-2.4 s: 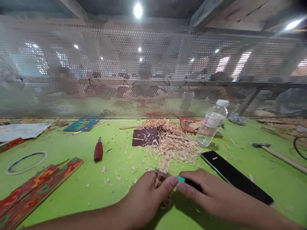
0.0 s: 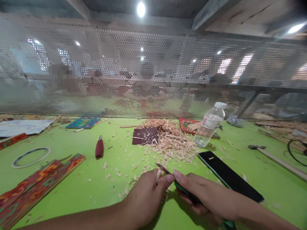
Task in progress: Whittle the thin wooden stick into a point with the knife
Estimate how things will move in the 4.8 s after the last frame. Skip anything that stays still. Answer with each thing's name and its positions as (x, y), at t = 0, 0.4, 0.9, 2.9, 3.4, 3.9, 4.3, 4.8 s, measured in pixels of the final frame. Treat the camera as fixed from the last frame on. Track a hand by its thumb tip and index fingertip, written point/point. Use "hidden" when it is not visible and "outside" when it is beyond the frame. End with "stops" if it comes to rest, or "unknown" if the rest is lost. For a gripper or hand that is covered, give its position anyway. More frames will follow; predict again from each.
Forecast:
thin wooden stick: (160, 173) (159, 172) (159, 171) hidden hidden hidden (150, 153) (157, 157)
black and teal utility knife: (187, 191) (187, 190) (193, 184) (185, 198) (185, 198) (185, 198) (185, 172) (184, 173)
black smartphone: (226, 174) (226, 174) (226, 174) hidden (210, 163) (224, 167) stops
left hand: (174, 174)/(168, 190) (174, 171)/(174, 189) (171, 167)/(169, 188) unknown
right hand: (168, 171)/(186, 200) (171, 170)/(184, 200) (177, 164)/(188, 194) unknown

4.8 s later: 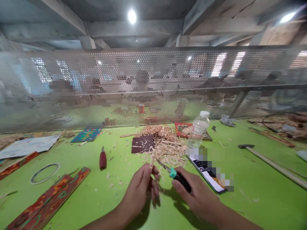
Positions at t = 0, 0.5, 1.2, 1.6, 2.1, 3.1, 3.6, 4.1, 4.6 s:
thin wooden stick: (152, 166) (157, 178) (159, 177) (159, 177) (161, 182) (160, 178) stops
black and teal utility knife: (178, 177) (176, 186) (177, 190) (177, 190) (181, 193) (181, 195) (181, 195) (181, 195) (178, 193)
left hand: (152, 166)/(160, 176) (169, 189)/(165, 188) (170, 190)/(163, 193) (170, 189)/(163, 192) (172, 193)/(164, 197) (170, 187)/(159, 198) (169, 187)/(160, 197) (170, 187)/(160, 195) (170, 187)/(160, 202)
right hand: (171, 179)/(173, 183) (168, 189)/(172, 193) (167, 198)/(172, 199) (167, 195)/(173, 200) (173, 202)/(176, 204) (195, 160)/(211, 173) (215, 181)/(233, 179) (205, 157)/(225, 167) (168, 202)/(171, 191)

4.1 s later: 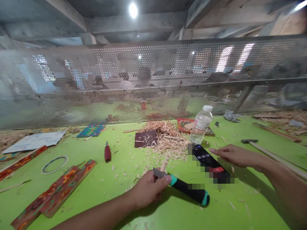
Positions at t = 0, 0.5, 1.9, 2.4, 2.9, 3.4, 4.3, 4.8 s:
thin wooden stick: (163, 168) (163, 169) (161, 171) (156, 176) (150, 182) (130, 219) (136, 224) (134, 228)
black and teal utility knife: (182, 186) (179, 185) (184, 165) (162, 135) (165, 131) (162, 144) outside (193, 218)
right hand: (206, 151)/(227, 160) (170, 191)/(173, 182) (174, 164)/(178, 166) (158, 136)/(160, 132) (161, 135)/(164, 131) (153, 149)/(155, 146) outside/(157, 221) (181, 222)/(178, 203)

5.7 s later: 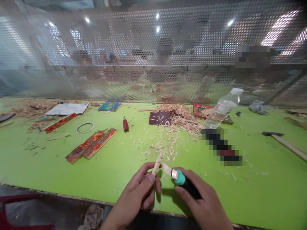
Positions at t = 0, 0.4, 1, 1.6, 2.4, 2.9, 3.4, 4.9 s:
black and teal utility knife: (185, 181) (177, 187) (177, 187) (176, 189) (173, 189) (172, 185) (172, 184) (172, 182)
left hand: (155, 172)/(160, 169) (166, 191)/(165, 174) (172, 190)/(161, 182) (167, 191)/(158, 187) (164, 188)/(159, 184) (163, 181)/(159, 173) (161, 177)/(158, 176) (161, 178)/(158, 176)
right hand: (176, 185)/(173, 174) (170, 195)/(168, 178) (169, 194)/(168, 179) (166, 197)/(165, 179) (163, 194)/(159, 178) (163, 193)/(162, 176) (163, 187)/(166, 174) (163, 187)/(162, 177)

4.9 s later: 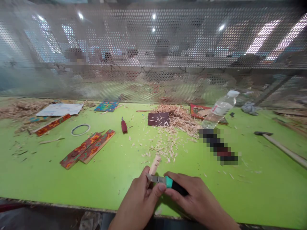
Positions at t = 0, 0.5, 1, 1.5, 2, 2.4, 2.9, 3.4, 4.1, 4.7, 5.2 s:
thin wooden stick: (153, 170) (153, 169) (152, 169) (152, 169) (152, 170) (152, 170) (150, 167) (147, 165) (149, 166) stops
black and teal utility knife: (174, 185) (173, 183) (171, 179) (169, 181) (176, 180) (174, 182) (170, 180) (172, 175) (179, 168) stops
left hand: (163, 181)/(159, 178) (163, 178)/(159, 181) (159, 174)/(158, 179) (159, 174)/(158, 182) (161, 178)/(157, 176) (161, 178)/(158, 176) (158, 175)/(156, 177) (156, 171)/(155, 170) (155, 168)/(156, 174) (150, 168)/(154, 184) (150, 169)/(152, 168)
right hand: (166, 190)/(163, 179) (164, 187)/(163, 181) (163, 179)/(167, 194) (163, 178)/(177, 202) (164, 181)/(177, 194) (162, 185)/(175, 195) (159, 185)/(170, 189) (163, 179)/(168, 177) (169, 168)/(171, 173) (168, 170)/(174, 178) (168, 170)/(173, 179)

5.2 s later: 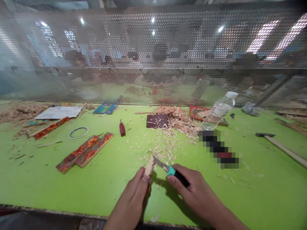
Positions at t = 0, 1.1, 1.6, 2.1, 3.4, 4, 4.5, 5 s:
black and teal utility knife: (176, 174) (171, 186) (171, 187) (169, 187) (180, 177) (171, 187) (171, 186) (169, 186)
left hand: (147, 173)/(149, 172) (159, 184)/(156, 181) (159, 185)/(157, 175) (160, 184)/(160, 189) (158, 182)/(155, 176) (161, 188)/(159, 183) (158, 183)/(156, 189) (155, 179)/(154, 187)
right hand: (165, 175)/(171, 184) (159, 191)/(168, 196) (159, 193)/(168, 199) (157, 194)/(165, 197) (168, 178)/(176, 189) (159, 194)/(169, 201) (158, 193)/(168, 198) (158, 190)/(165, 190)

